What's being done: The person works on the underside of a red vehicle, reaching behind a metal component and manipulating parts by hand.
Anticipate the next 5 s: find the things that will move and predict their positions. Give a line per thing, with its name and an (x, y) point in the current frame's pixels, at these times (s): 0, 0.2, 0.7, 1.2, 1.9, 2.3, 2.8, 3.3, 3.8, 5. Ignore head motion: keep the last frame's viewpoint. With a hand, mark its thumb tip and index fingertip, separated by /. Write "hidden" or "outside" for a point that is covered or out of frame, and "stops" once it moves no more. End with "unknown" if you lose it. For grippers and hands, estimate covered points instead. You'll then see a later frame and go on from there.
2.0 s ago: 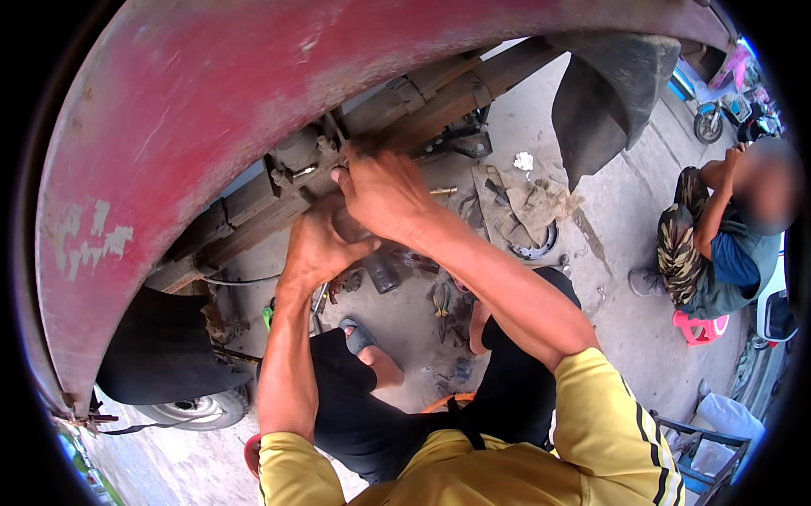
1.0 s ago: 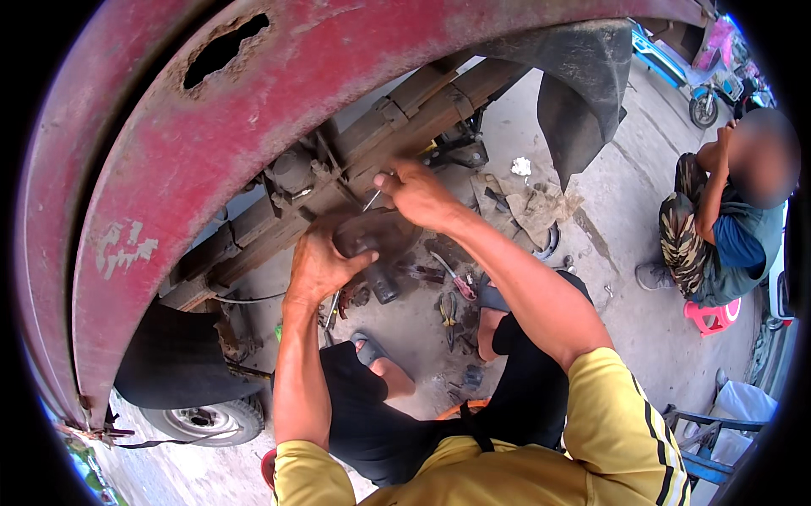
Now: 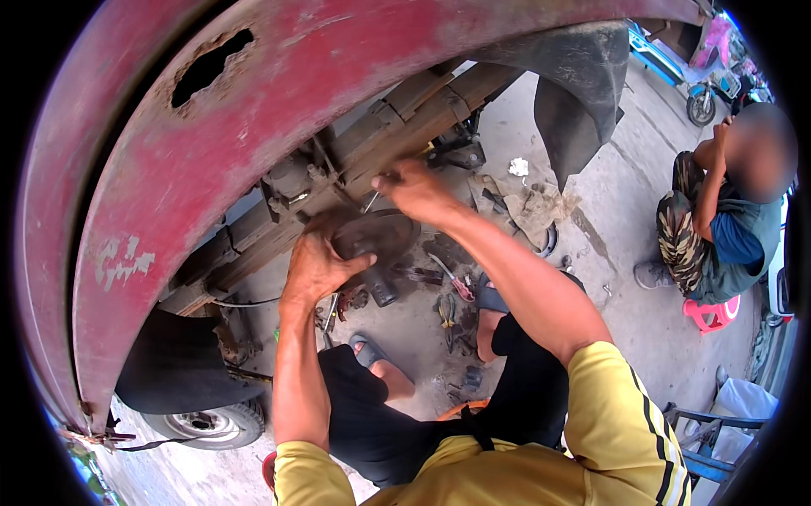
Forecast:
small silver wrench: (373, 200) (370, 200) (361, 202) (362, 202) (365, 202) (373, 198) (358, 208) (375, 199) (337, 217) (313, 215)
left hand: (369, 261)/(351, 222) (366, 260)/(349, 222) (365, 261)/(344, 221) (369, 259)/(350, 221) (366, 266)/(349, 223) (365, 268)/(343, 224) (355, 278)/(336, 230) (353, 272)/(335, 233) (326, 257)/(321, 234) (314, 224)/(318, 222)
right hand: (372, 180)/(379, 176) (368, 181)/(378, 183) (354, 181)/(362, 177) (325, 203)/(332, 191) (360, 180)/(372, 169) (371, 175)/(380, 184) (358, 182)/(368, 184) (376, 174)/(390, 167) (338, 194)/(348, 179) (333, 219)/(340, 202)

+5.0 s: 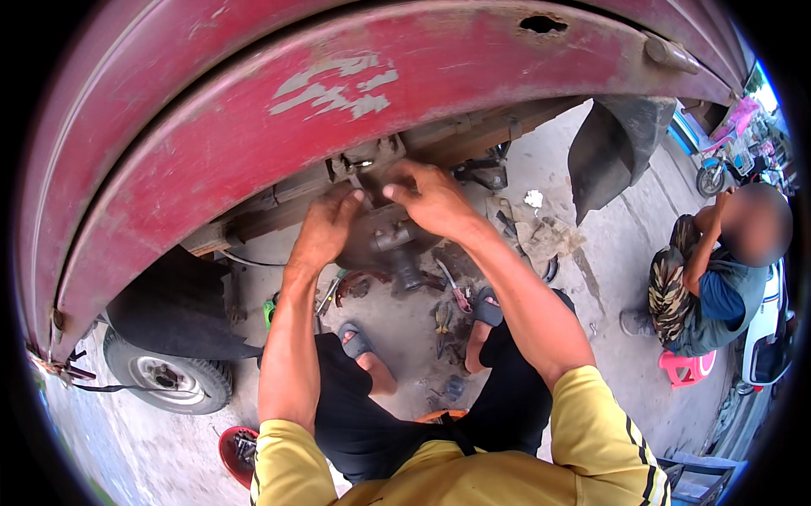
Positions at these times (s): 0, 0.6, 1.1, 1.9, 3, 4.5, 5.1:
small silver wrench: (359, 187) (355, 192) (347, 192) (332, 226) (357, 189) hidden (343, 193)
left hand: (360, 195)/(360, 196) (362, 201)/(352, 205) (358, 197)/(353, 206) (318, 222)/(334, 220) (360, 191)/(351, 200) (355, 212)/(356, 201) (355, 210)/(347, 213)
right hand: (384, 194)/(389, 182) (384, 234)/(382, 209) (379, 232)/(382, 202) (379, 232)/(379, 214) (391, 236)/(382, 211) (389, 238)/(375, 214) (373, 234)/(369, 214)

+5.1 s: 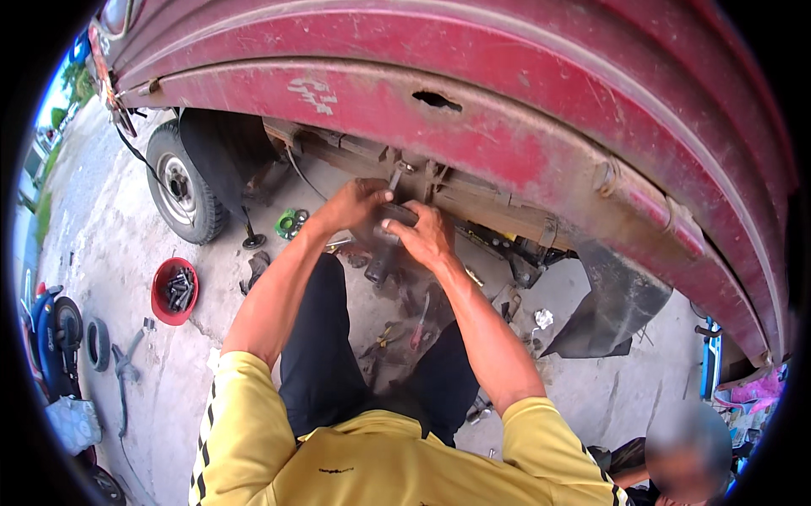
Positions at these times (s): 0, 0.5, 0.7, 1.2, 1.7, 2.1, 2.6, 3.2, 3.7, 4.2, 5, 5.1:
small silver wrench: (395, 180) (400, 189) (403, 186) (439, 215) (428, 213) (463, 222) hidden hidden hidden hidden hidden hidden
left hand: (391, 197)/(387, 196) (395, 201)/(391, 198) (398, 201)/(396, 198) (391, 219)/(391, 212) (383, 241)/(394, 205) (401, 245)/(413, 214) (403, 242)/(405, 223) (404, 243)/(417, 213) (404, 246)/(418, 213) (403, 244)/(418, 216) (402, 244)/(411, 223) (402, 244)/(413, 216)
right hand: (387, 223)/(400, 210) (406, 188)/(417, 189) (403, 186)/(414, 189) (459, 214)/(456, 216) (446, 201)/(445, 209) (474, 216)/(473, 220) (474, 223)/(475, 223) (451, 196)/(454, 203) (453, 188)/(458, 197) (444, 188)/(449, 198) (390, 188)/(405, 181) (395, 184)/(410, 175)

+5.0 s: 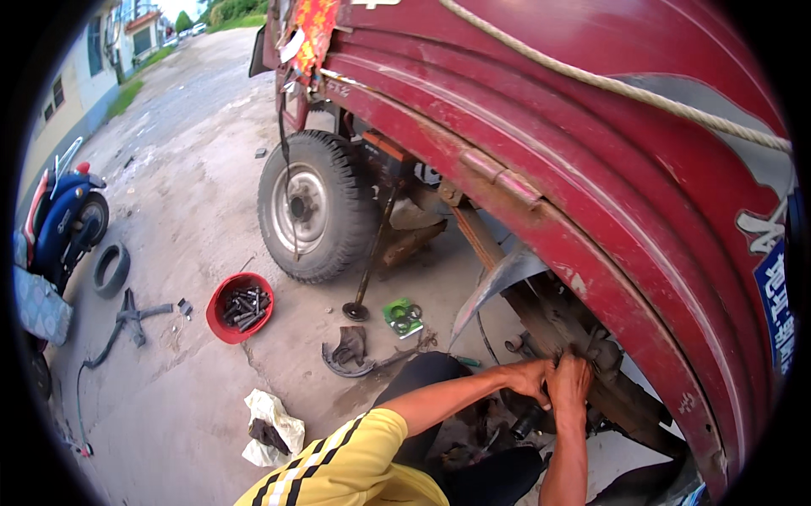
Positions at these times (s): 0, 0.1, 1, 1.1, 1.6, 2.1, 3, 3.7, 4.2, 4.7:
right hand: (556, 361)/(568, 358) (564, 361)/(576, 356) (578, 397)/(576, 393) (577, 400)/(574, 395) (588, 392)/(586, 394) (586, 394)/(584, 392) (585, 380)/(584, 381) (583, 381)/(577, 384) (580, 381)/(575, 387) (591, 385)/(587, 388)

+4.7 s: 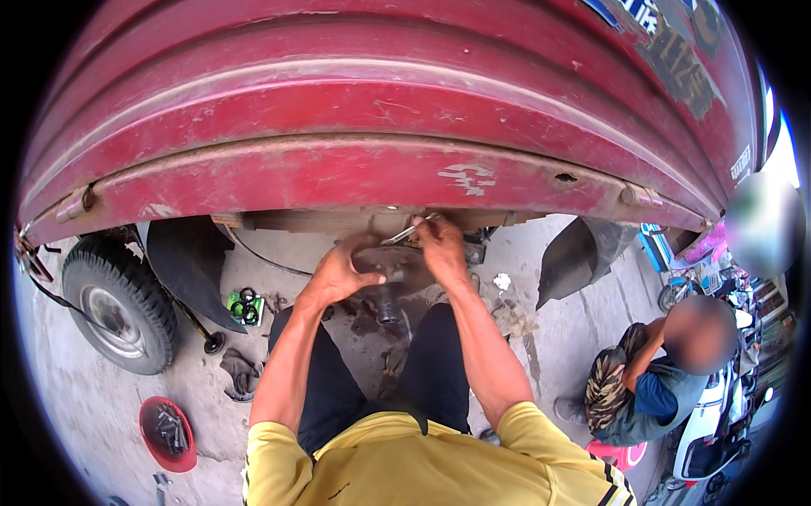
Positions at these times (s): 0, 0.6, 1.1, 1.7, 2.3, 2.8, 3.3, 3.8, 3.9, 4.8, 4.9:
small silver wrench: (402, 234) (422, 253) (402, 253) (402, 251) (409, 254) (413, 248) (414, 249) (408, 242) stops
right hand: (417, 222)/(418, 225) (429, 256)/(425, 248) (411, 260)/(403, 250) (413, 268)/(395, 255) (415, 260)/(407, 251) (418, 242)/(415, 238) (420, 239)/(417, 243) (416, 230)/(419, 228) (418, 231)/(418, 234) (415, 229)/(418, 223) (413, 228)/(419, 223)

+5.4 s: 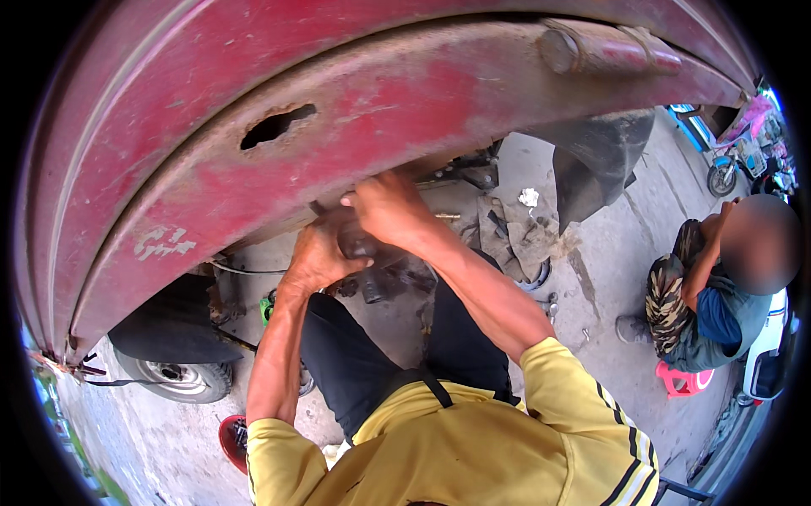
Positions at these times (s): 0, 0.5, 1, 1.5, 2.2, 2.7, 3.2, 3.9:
small silver wrench: hidden hidden hidden (356, 210) (356, 209) (361, 206) (336, 212) (343, 215)
left hand: (368, 265)/(353, 216) (361, 266)/(350, 215) (364, 264)/(348, 213) (359, 267)/(351, 220) (361, 265)/(349, 221) (366, 256)/(355, 216) (352, 266)/(339, 232) (352, 247)/(344, 225)

